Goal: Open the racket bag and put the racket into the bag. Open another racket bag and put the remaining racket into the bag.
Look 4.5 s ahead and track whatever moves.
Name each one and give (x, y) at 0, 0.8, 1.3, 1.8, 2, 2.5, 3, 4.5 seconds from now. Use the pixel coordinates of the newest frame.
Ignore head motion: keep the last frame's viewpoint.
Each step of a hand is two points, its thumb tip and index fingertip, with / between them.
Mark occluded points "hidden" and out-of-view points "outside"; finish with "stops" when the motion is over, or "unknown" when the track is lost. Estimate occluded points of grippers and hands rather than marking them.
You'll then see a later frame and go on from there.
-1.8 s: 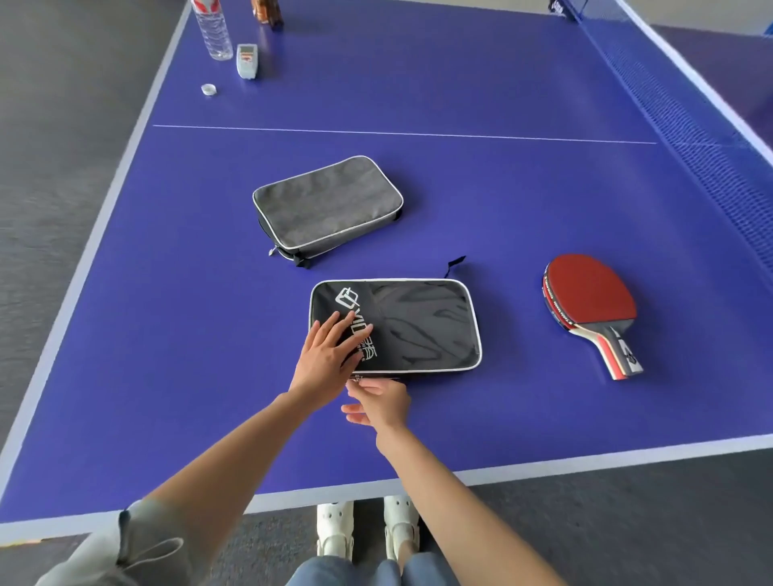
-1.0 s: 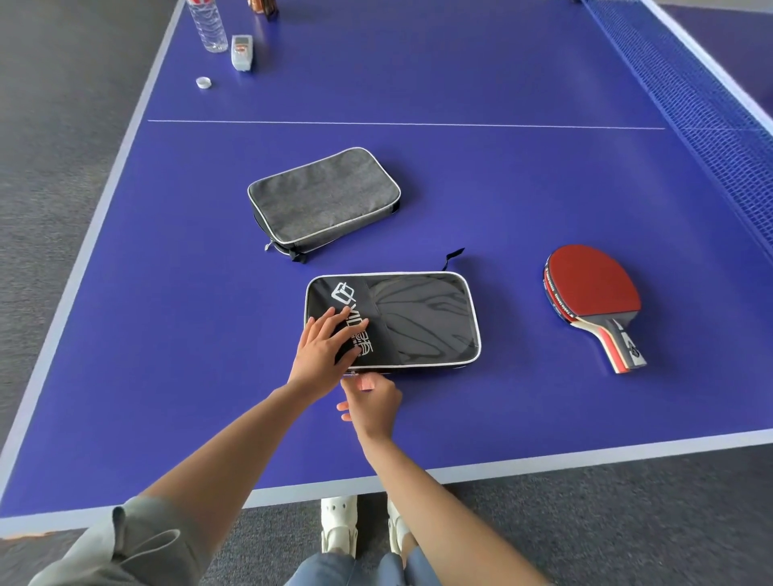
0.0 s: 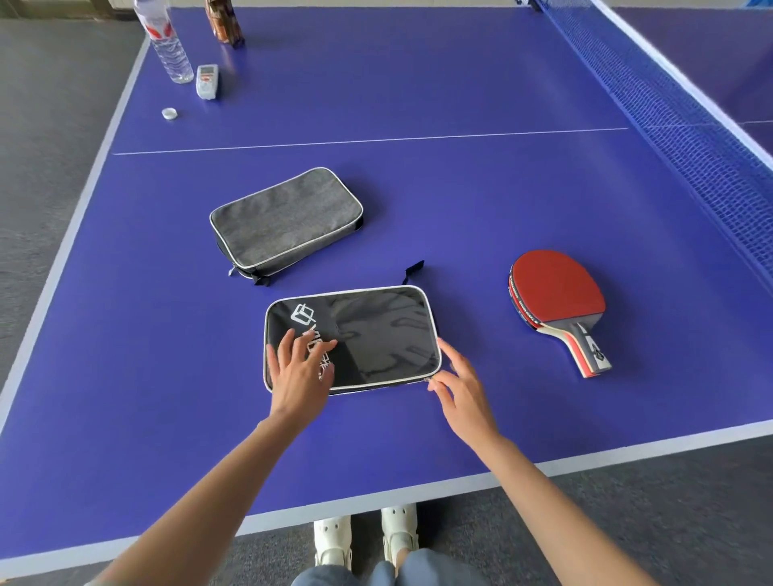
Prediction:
black racket bag with white logo: (353, 340) (341, 344) (340, 345) (277, 362) (232, 369) stops
gray fabric racket bag: (286, 221) (286, 221) (286, 221) (286, 221) (286, 221) (286, 221) (285, 220) (418, 325)
left hand: (327, 361)/(331, 340) (408, 357)/(402, 327) (406, 354)/(397, 323) (308, 356)/(304, 334) (267, 360)/(261, 338) (258, 344)/(258, 336) (245, 239)/(230, 225) (360, 382)/(359, 358)
right hand: (438, 381)/(435, 394) (443, 356)/(446, 359) (428, 308)/(422, 301) (320, 370)/(317, 330) (283, 372)/(282, 334) (290, 348)/(286, 320) (330, 212)/(336, 186) (436, 329)/(442, 294)

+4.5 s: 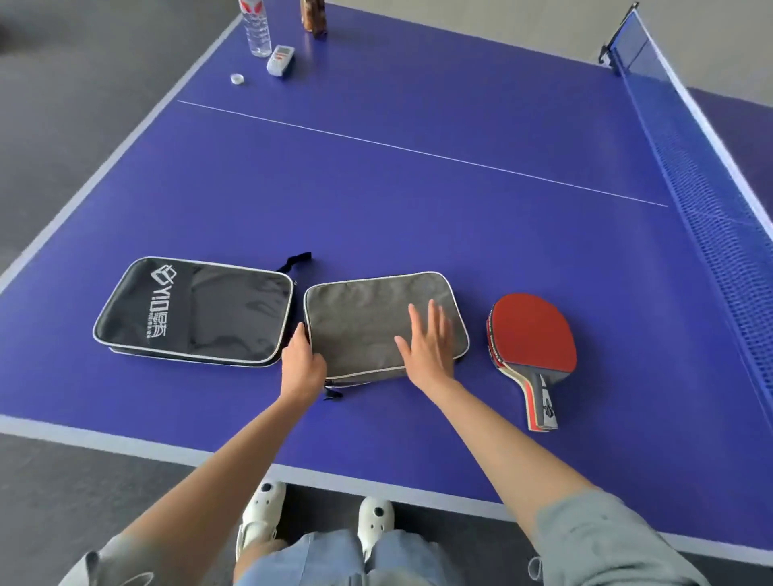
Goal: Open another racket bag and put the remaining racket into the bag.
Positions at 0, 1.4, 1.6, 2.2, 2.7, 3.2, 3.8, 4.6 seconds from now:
gray fabric racket bag: (384, 326) (397, 328) (403, 334) (409, 346) (407, 345) (413, 347) (399, 345) (406, 351)
left hand: (307, 360)/(316, 338) (320, 377)/(326, 383) (297, 356)/(308, 359) (315, 373)/(332, 375) (312, 378)/(324, 382) (332, 345)/(339, 348) (318, 346)/(327, 348) (313, 339)/(316, 341)
right hand: (399, 335)/(416, 304) (338, 385)/(342, 338) (357, 400)/(351, 354) (339, 364)/(358, 336) (332, 387)/(344, 359) (348, 410)/(365, 373) (397, 431)/(400, 415) (371, 385)/(372, 370)

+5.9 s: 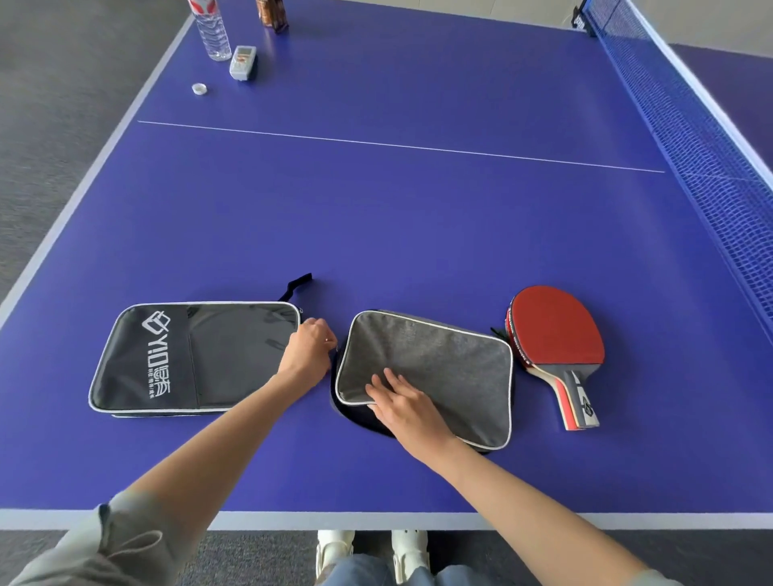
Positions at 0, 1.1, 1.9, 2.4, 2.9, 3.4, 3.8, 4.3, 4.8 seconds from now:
gray fabric racket bag: (425, 378) (434, 365) (411, 393) (388, 381) (384, 379) (401, 376) stops
stacked pair of red table tennis rackets: (557, 344) (557, 344) (557, 344) (557, 344) (557, 344) (568, 338) (568, 341) (579, 335) (473, 350)
left hand: (324, 350)/(329, 346) (313, 351)/(331, 312) (401, 374)/(388, 347) (404, 355)/(383, 323) (412, 366)/(392, 327) (537, 341)/(510, 323) (538, 351)/(515, 332) (545, 323)/(519, 308) (443, 338)/(419, 320)
right hand: (377, 414)/(375, 392) (435, 252)/(460, 268) (426, 383)/(427, 345) (406, 378)/(418, 344) (438, 368)/(434, 339) (573, 333)/(593, 321) (592, 322)/(584, 326) (604, 320)/(594, 320) (504, 330)/(494, 332)

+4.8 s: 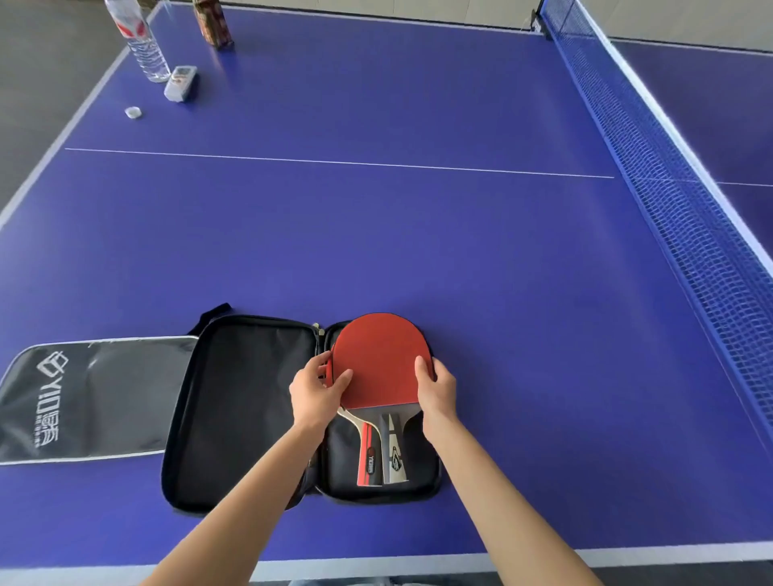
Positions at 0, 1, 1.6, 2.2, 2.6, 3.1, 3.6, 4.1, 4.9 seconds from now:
gray fabric racket bag: (308, 408) (308, 408) (311, 411) (348, 416) (376, 408) (396, 408) (394, 409) (401, 393) (390, 385)
stacked pair of red table tennis rackets: (380, 382) (375, 390) (377, 391) (372, 395) hidden hidden hidden hidden hidden
left hand: (350, 369)/(330, 350) (337, 382)/(325, 360) (239, 366)/(199, 338) (324, 341)/(324, 347) (388, 347)/(387, 341) (402, 409)/(403, 367) (372, 416)/(327, 384) (347, 365)/(345, 346) (368, 378)/(360, 339)
right hand: (420, 357)/(415, 358) (421, 362)/(427, 357) (347, 402)/(354, 364) (367, 363)/(348, 358) (415, 387)/(411, 371) (442, 396)/(448, 360) (391, 388)/(382, 356) (381, 399)/(391, 361) (377, 357)/(367, 337)

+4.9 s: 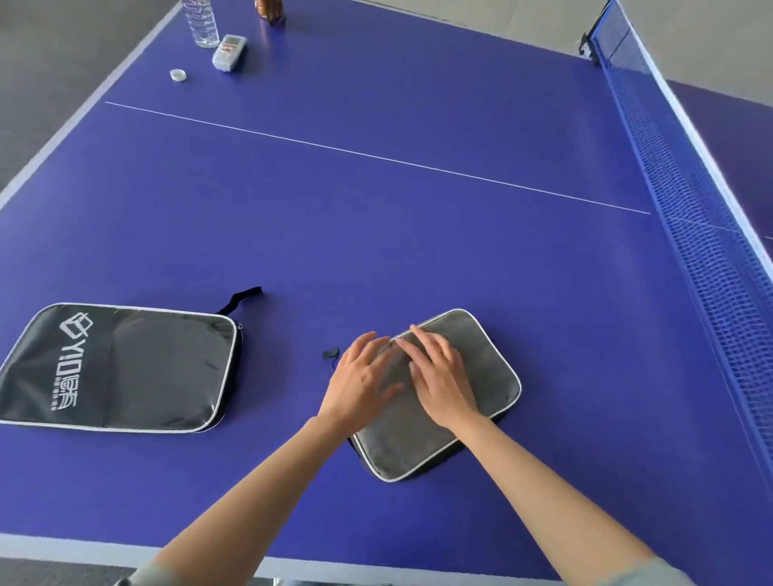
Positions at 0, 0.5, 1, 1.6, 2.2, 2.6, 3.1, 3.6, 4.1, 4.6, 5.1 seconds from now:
gray fabric racket bag: (425, 394) (411, 395) (410, 397) (411, 398) (412, 396) (412, 396) (397, 399) (395, 394) (397, 391) (436, 367) (439, 360)
left hand: (402, 384)/(397, 343) (461, 364)/(445, 339) (466, 366)/(450, 334) (466, 366)/(450, 334) (466, 362)/(452, 329) (466, 363)/(451, 331) (440, 359)/(422, 322) (452, 372)/(452, 339) (450, 369)/(449, 338) (483, 366)/(488, 342) (487, 362)/(492, 334)
right hand: (412, 363)/(401, 340) (460, 349)/(467, 324) (468, 326)/(446, 320) (464, 324)/(468, 326) (504, 375)/(513, 381) (502, 435)/(501, 445) (482, 360)/(483, 365) (477, 362)/(477, 369) (456, 442)/(459, 450) (497, 342)/(501, 348) (529, 368)/(532, 373)

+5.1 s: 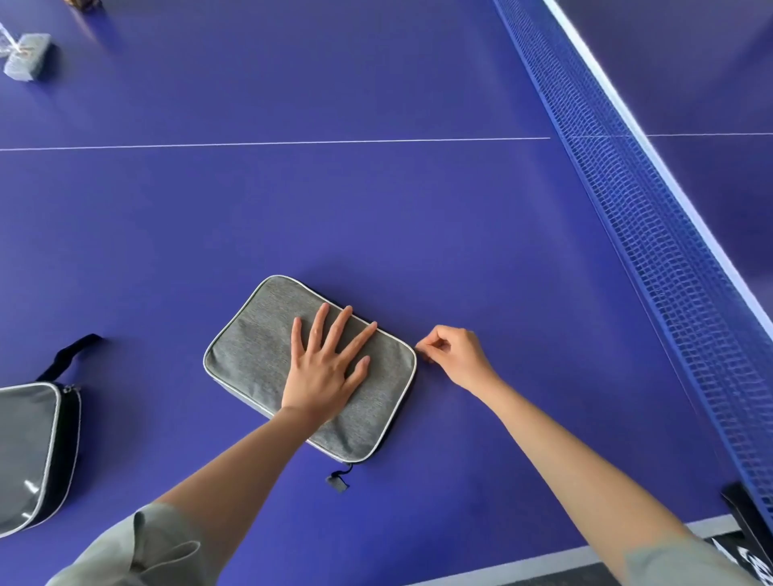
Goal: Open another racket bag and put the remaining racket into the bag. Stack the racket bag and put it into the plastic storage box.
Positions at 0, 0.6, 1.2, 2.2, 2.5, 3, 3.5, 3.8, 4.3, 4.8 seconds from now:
gray fabric racket bag: (312, 367) (292, 381) (287, 409) (281, 415) (266, 406) (263, 414) (221, 409) (88, 403) outside outside
left hand: (366, 356)/(369, 322) (346, 342)/(332, 321) (348, 372)/(347, 334) (282, 473)/(289, 458) (275, 466)/(282, 450) (250, 436)/(282, 449) (201, 430)/(218, 442) (57, 430)/(87, 433) outside outside
right hand: (421, 347)/(422, 353) (413, 354)/(412, 359) (394, 351)/(401, 358) (342, 397)/(374, 413) (323, 383)/(354, 393) (316, 413)/(325, 404) (276, 403)/(288, 390) (154, 412)/(176, 391) outside outside

